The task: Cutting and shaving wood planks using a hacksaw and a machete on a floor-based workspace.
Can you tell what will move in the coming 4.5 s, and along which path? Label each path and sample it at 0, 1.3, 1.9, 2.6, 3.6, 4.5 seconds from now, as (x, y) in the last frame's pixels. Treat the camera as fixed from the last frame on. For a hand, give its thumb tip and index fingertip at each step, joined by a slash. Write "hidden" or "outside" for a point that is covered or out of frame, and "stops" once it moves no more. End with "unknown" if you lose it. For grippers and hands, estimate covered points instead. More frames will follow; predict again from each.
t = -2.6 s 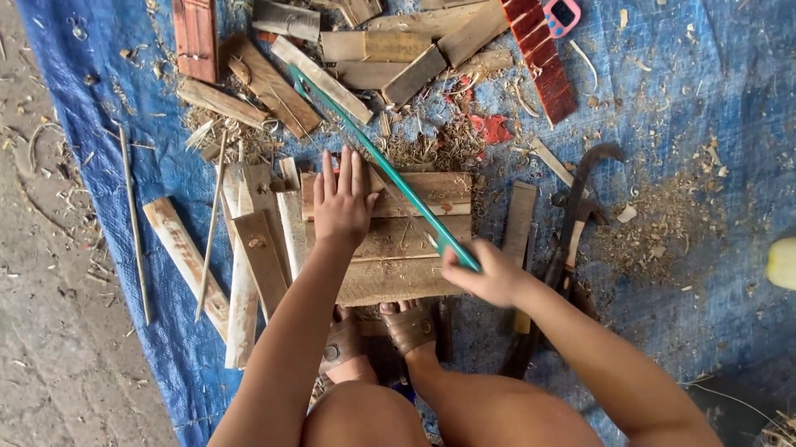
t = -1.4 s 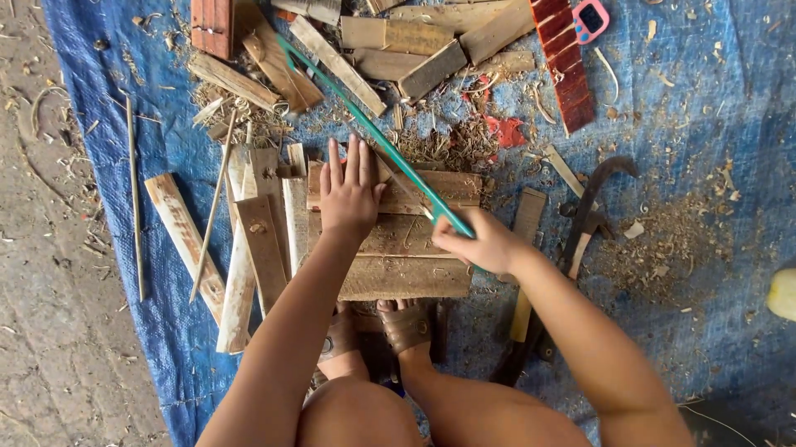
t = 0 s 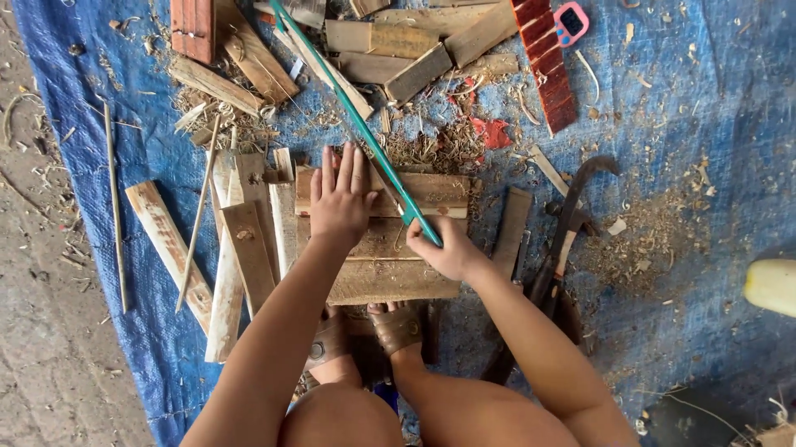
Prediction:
teal hacksaw: (361, 127) (422, 213) (373, 146) (356, 130) (387, 156) (375, 132)
right hand: (409, 240)/(409, 243) (478, 333)/(479, 341) (420, 261)/(419, 263) (401, 236)/(404, 244) (435, 266)/(434, 276) (419, 241)/(422, 249)

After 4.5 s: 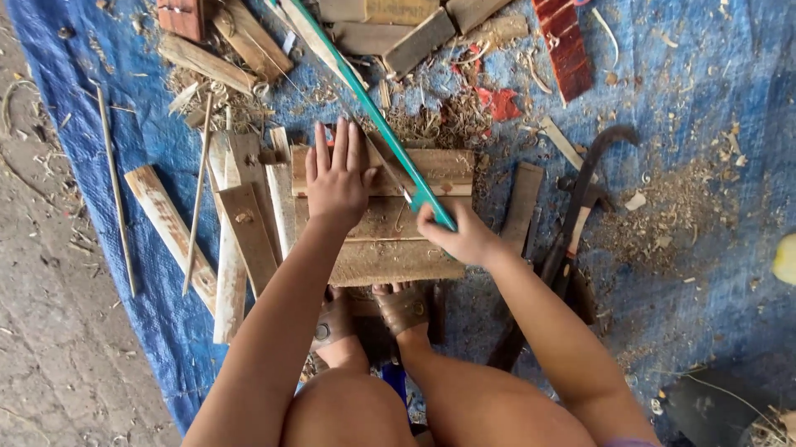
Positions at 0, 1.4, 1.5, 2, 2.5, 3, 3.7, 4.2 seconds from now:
teal hacksaw: (371, 109) (429, 198) (439, 190) (352, 100) (422, 178) (363, 96) (363, 117) (405, 175)
right hand: (419, 225)/(422, 233) (498, 326)/(495, 323) (510, 300)/(510, 311) (414, 223)/(415, 221) (490, 297)/(490, 300) (418, 208)/(419, 215) (421, 234)/(426, 244) (458, 296)/(462, 307)

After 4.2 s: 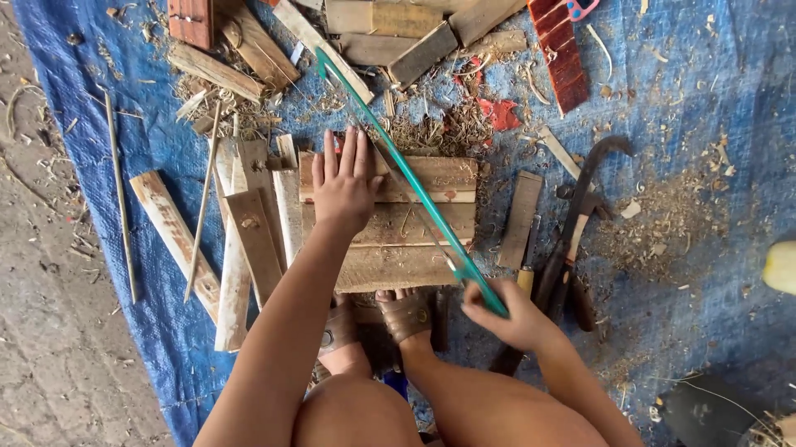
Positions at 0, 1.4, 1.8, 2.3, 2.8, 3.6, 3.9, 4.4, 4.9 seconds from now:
teal hacksaw: (413, 183) (407, 148) (400, 169) (390, 138) (440, 218) (392, 159) (441, 209) (376, 119) (371, 121)
short flat wood piece: (377, 161) (377, 159) (376, 159) (374, 161) (372, 156) (370, 160) (372, 156) (373, 155) (359, 156)
left hand: (380, 175)/(360, 135) (381, 177)/(365, 133) (380, 172)/(363, 131) (378, 175)/(363, 133) (377, 172)/(358, 129) (375, 175)/(357, 132) (374, 173)/(357, 129) (375, 176)/(357, 130) (376, 181)/(340, 137)
right hand: (464, 304)/(468, 315) (466, 250)/(467, 260) (453, 292)/(455, 305) (440, 245)/(450, 262) (490, 338)/(495, 354) (446, 272)/(447, 285) (497, 327)/(489, 331) (434, 234)/(429, 237) (424, 249)/(422, 251)

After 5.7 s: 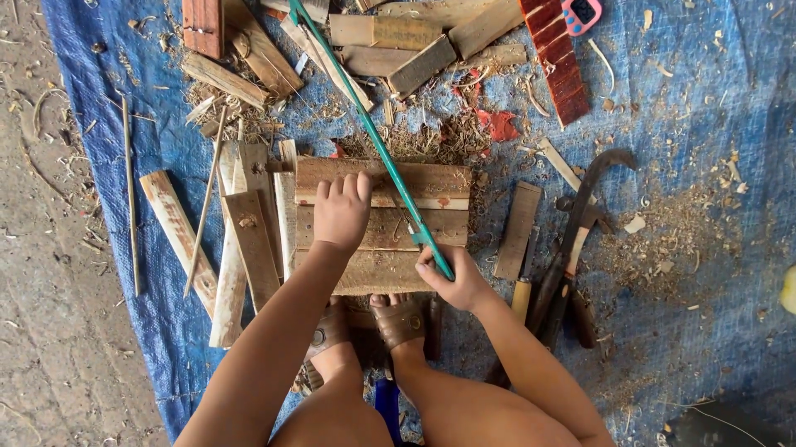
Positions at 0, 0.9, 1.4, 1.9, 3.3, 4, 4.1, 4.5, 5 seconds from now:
teal hacksaw: (374, 139) (379, 138) (381, 138) (392, 154) (378, 123) (479, 165) (501, 188) (512, 182) (464, 148)
short flat wood piece: (358, 173) (362, 173) (359, 176) (364, 172) (363, 171) (360, 159) (362, 149) (354, 148) (350, 184)
left hand: (363, 184)/(361, 172) (367, 192)/(365, 191) (346, 181)/(348, 153) (365, 186)/(352, 150) (367, 188)/(354, 150) (364, 165)/(357, 156) (364, 153)/(348, 158) (359, 154)/(349, 158) (350, 229)/(343, 201)
right hand: (420, 266)/(420, 271) (423, 261)/(425, 267) (417, 258)/(417, 265) (425, 276)/(429, 291) (421, 235)/(424, 247) (470, 279)/(471, 302) (485, 280)/(487, 300) (497, 284)/(500, 306) (501, 248)/(517, 261)

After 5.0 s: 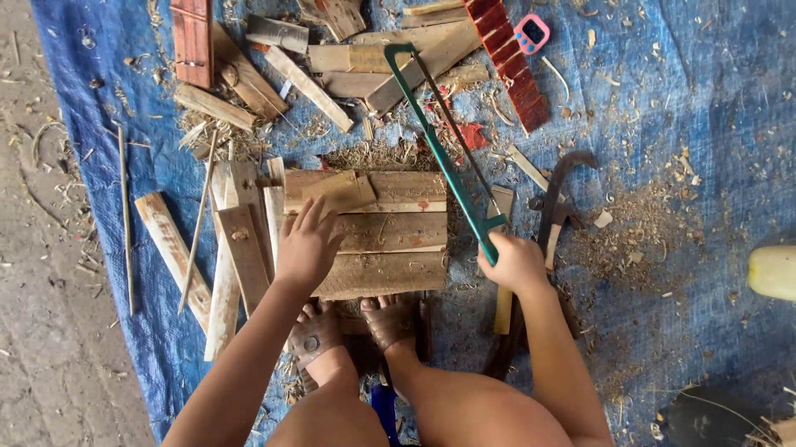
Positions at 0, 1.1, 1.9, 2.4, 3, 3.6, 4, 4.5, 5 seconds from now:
brown wooden slat with a knot: (246, 255) (270, 240) (339, 253) (347, 248) (339, 225) (312, 221) (315, 221) (322, 223) (323, 221)
hooked machete: (544, 242) (544, 242) (544, 242) (550, 265) (538, 271) (475, 234) (389, 255) (396, 251) (396, 237)
left hand: (341, 236)/(334, 211) (263, 281)/(257, 284) (314, 280)/(314, 259) (311, 287)/(307, 242) (298, 240)/(288, 212) (282, 244)/(272, 235) (286, 241)/(277, 244) (294, 249)/(285, 250) (301, 253)/(290, 252)
right hand: (482, 247)/(498, 259) (495, 256)/(502, 249) (505, 261)/(510, 255) (535, 275)/(548, 278) (522, 281)/(537, 294) (458, 284)/(463, 279) (412, 303)/(414, 290) (415, 275)/(420, 300) (408, 271)/(420, 282)

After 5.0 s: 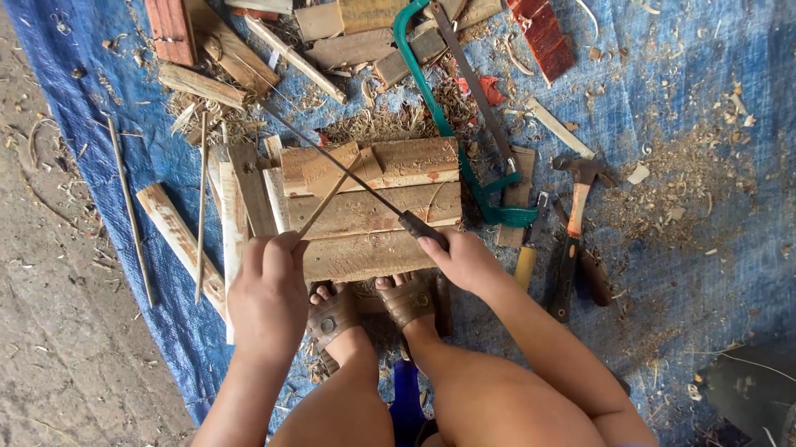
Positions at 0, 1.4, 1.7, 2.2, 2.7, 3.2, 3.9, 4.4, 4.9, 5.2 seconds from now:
brown wooden slat with a knot: (323, 202) (320, 207) (320, 206) (321, 208) (325, 207) (322, 205) (323, 210) (326, 215) stops
hooked machete: (402, 216) (410, 218) (398, 235) (399, 232) (401, 238) (400, 239) (396, 259) (406, 263) (408, 258) (410, 255)
left hand: (304, 240)/(292, 240) (289, 243)/(284, 246) (288, 235)/(281, 238) (292, 235)/(284, 239) (298, 236)/(293, 240) (287, 238)/(281, 241) (292, 241)/(292, 244) (301, 251)/(297, 251) (315, 245)/(310, 247) (316, 248)/(310, 252)
right hand: (423, 244)/(438, 254) (432, 238)/(443, 260) (421, 261)/(432, 262) (421, 256)/(430, 261) (425, 263)/(435, 270) (427, 266)/(435, 279) (426, 277)/(435, 282) (439, 284)/(452, 285) (439, 278)/(446, 290) (443, 272)/(450, 281)

